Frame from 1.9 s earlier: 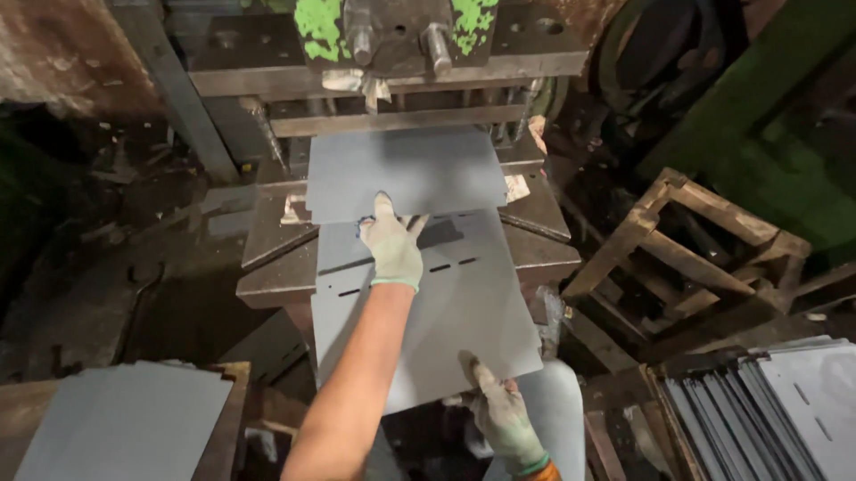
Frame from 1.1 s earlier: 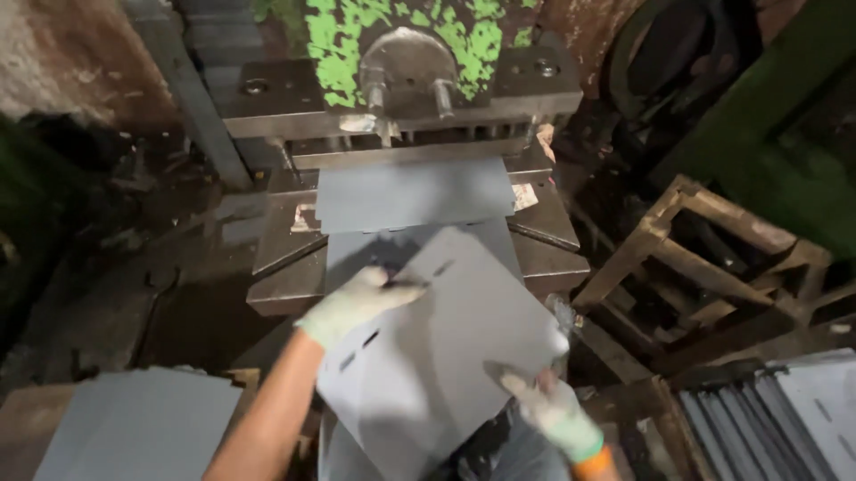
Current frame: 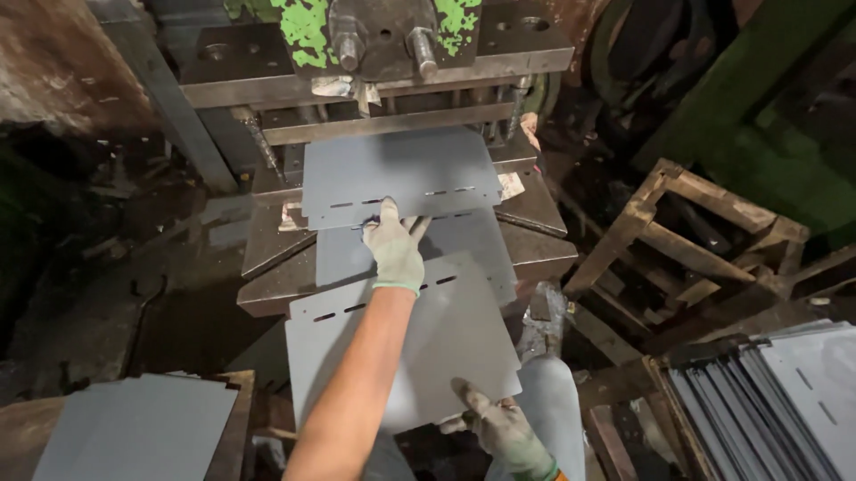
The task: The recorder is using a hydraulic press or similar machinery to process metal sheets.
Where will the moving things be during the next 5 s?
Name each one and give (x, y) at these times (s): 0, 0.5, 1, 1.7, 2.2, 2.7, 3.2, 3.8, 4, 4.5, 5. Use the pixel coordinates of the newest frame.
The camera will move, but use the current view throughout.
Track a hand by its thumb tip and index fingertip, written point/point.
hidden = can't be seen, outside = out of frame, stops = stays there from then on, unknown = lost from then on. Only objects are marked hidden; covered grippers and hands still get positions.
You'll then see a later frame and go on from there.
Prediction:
grey metal sheet: (399, 176) (398, 186) (418, 173) (421, 269) (421, 269) (421, 269) (421, 269) hidden hidden hidden hidden
grey metal sheet: (408, 345) (427, 352) (349, 290) (399, 174) (405, 187) (400, 187) (419, 257) (422, 271) stops
grey metal sheet: (134, 433) (134, 433) (134, 433) (134, 433) (134, 433) (134, 433) outside outside outside outside outside
left hand: (388, 202)/(389, 207) (395, 225)/(392, 228) (289, 299)/(301, 305) (391, 201)/(389, 211) (397, 202)/(391, 210) (255, 377)/(240, 377) (173, 476)/(139, 472) outside stops
right hand: (483, 403)/(475, 375) (498, 402)/(486, 384) (463, 214)/(440, 214) (463, 321)/(451, 324) (463, 315)/(444, 326) (453, 204)/(428, 215) (459, 293)/(446, 285) (462, 320)/(447, 316) (454, 316)/(435, 331) (236, 415)/(237, 410) (238, 406)/(244, 400)

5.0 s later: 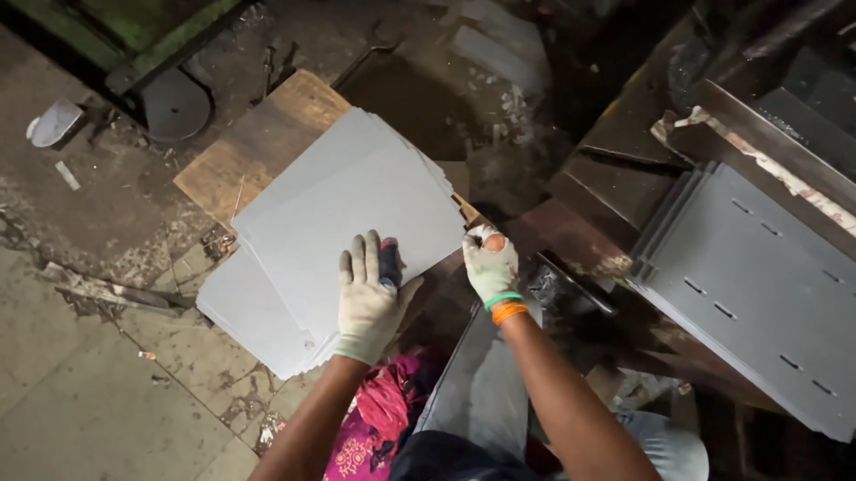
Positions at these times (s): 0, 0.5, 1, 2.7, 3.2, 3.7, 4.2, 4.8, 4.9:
grey metal sheet: (348, 240) (349, 241) (356, 239) hidden outside outside outside outside outside
grey metal sheet: hidden hidden hidden outside outside outside outside (423, 292) (413, 290)
right hand: (468, 235)/(472, 233) (464, 235)/(470, 235) (477, 239)/(474, 244) (551, 380)/(547, 377) (558, 392)/(553, 386) (574, 405)/(561, 393) outside outside outside

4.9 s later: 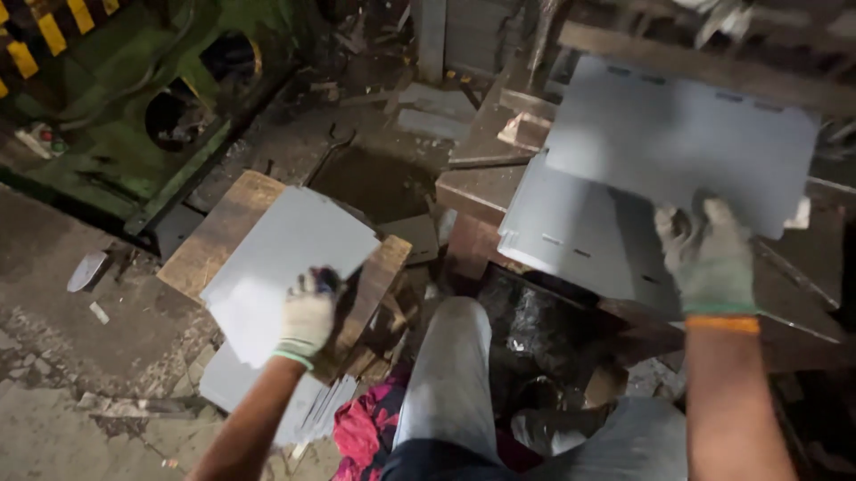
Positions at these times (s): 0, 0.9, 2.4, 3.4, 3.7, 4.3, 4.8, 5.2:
grey metal sheet: (682, 147) (618, 301) (596, 182) (682, 148) (680, 158) (710, 150) (721, 134) (614, 266)
grey metal sheet: (288, 274) (802, 138) (797, 188) (670, 263) (677, 270) (626, 351) (661, 186) (720, 148)
left hand: (324, 295)/(315, 279) (640, 156)/(626, 169) (526, 187)/(517, 209) (650, 164)/(630, 177) (653, 164)/(638, 178) (595, 287)/(578, 281) (538, 186)/(535, 204) (640, 156)/(630, 168)
right hand: (717, 200)/(702, 195) (639, 387)/(621, 366) (693, 258)/(675, 239) (649, 325)/(625, 310) (638, 317)/(616, 310) (645, 464)/(639, 448) (729, 221)/(688, 210) (657, 341)/(649, 316)

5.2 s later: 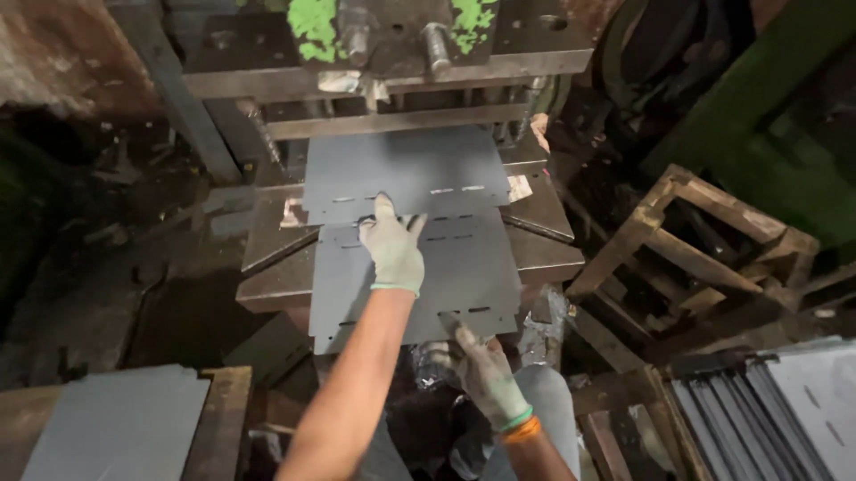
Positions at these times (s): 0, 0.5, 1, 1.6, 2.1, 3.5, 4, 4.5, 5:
grey metal sheet: (407, 174) (409, 178) (416, 183) (424, 204) (416, 280) stops
grey metal sheet: (118, 428) (118, 428) (118, 428) outside outside (390, 223) (371, 211) (365, 251) (444, 347)
grey metal sheet: hidden hidden hidden hidden outside outside outside outside (352, 257)
left hand: (377, 194)/(380, 204) (382, 198)/(382, 207) (394, 200)/(397, 203) (203, 467)/(123, 466) outside (390, 228)/(401, 229) (194, 460)/(125, 468) outside (317, 271)/(327, 283)
right hand: (466, 329)/(455, 310) (461, 312)/(442, 319) (467, 292)/(453, 304) (450, 255)/(442, 244) (443, 340)/(437, 324) (473, 294)/(449, 302) (465, 197)/(443, 195) (449, 245)/(445, 231) (486, 377)/(484, 352)

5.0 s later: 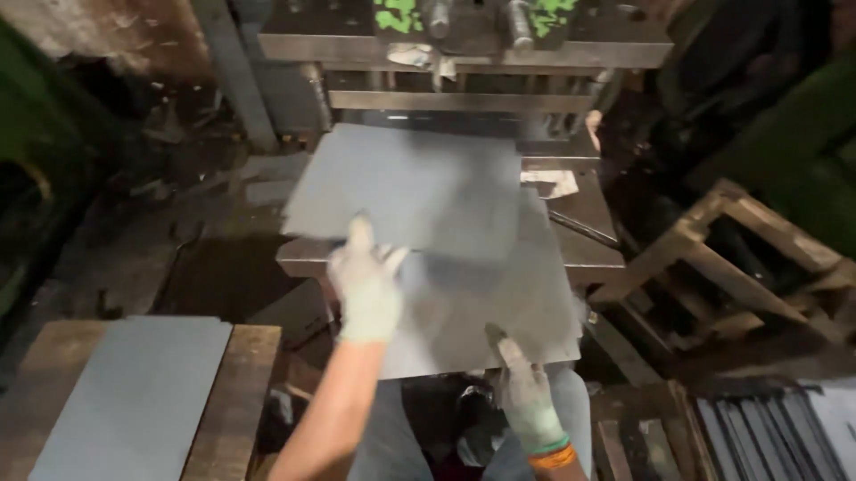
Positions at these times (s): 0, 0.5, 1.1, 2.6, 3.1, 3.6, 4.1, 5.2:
grey metal sheet: (481, 294) (461, 324) (455, 330) (449, 165) (459, 167) (448, 270) (455, 264) (455, 264)
grey metal sheet: (408, 191) (465, 159) (455, 173) (464, 341) (392, 297) (434, 171) (461, 157) (460, 198)
grey metal sheet: (134, 398) (134, 398) (134, 398) (134, 398) (134, 398) (134, 398) (134, 398) (105, 467)
left hand: (361, 219)/(367, 234) (436, 176)/(440, 183) (433, 276)/(431, 283) (443, 183)/(444, 194) (333, 270)/(347, 284) (417, 197)/(417, 206) (454, 184)/(454, 194) (219, 424)/(148, 418)
right hand: (510, 344)/(509, 322) (507, 389)/(507, 361) (524, 358)/(519, 336) (529, 404)/(514, 386) (513, 199)/(488, 200) (502, 326)/(486, 312) (497, 311)/(473, 314) (491, 240)/(481, 224)

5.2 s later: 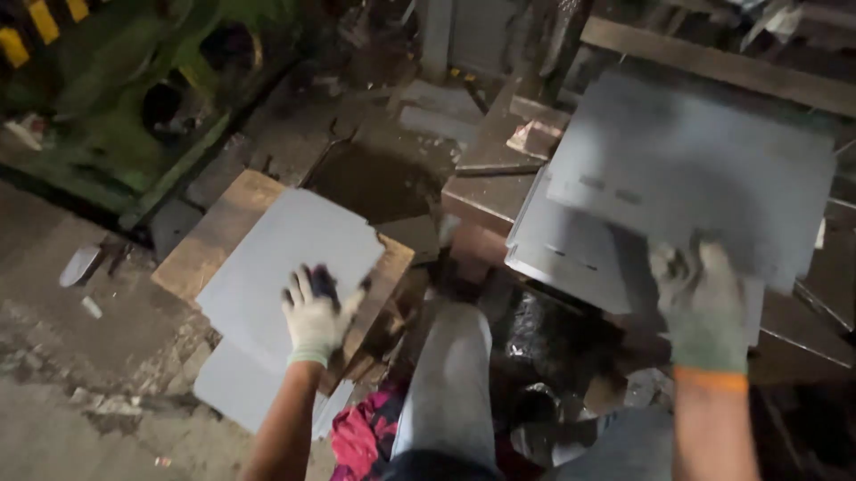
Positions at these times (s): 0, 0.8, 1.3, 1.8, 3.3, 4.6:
grey metal sheet: (689, 180) (646, 259) stops
grey metal sheet: (289, 278) (379, 189) (763, 164) (743, 169) (672, 316) (611, 369)
grey metal sheet: hidden (520, 332) (520, 332) (520, 332) (380, 205) (694, 183)
left hand: (361, 288)/(315, 257) (368, 202)/(364, 201) (656, 171)/(650, 178) (660, 179)/(642, 186) (272, 214)/(288, 230) (654, 251)/(642, 254)
right hand: (708, 240)/(700, 218) (637, 329)/(614, 315) (642, 320)/(610, 312) (634, 334)/(617, 318) (659, 363)/(661, 335) (628, 440)/(617, 412)

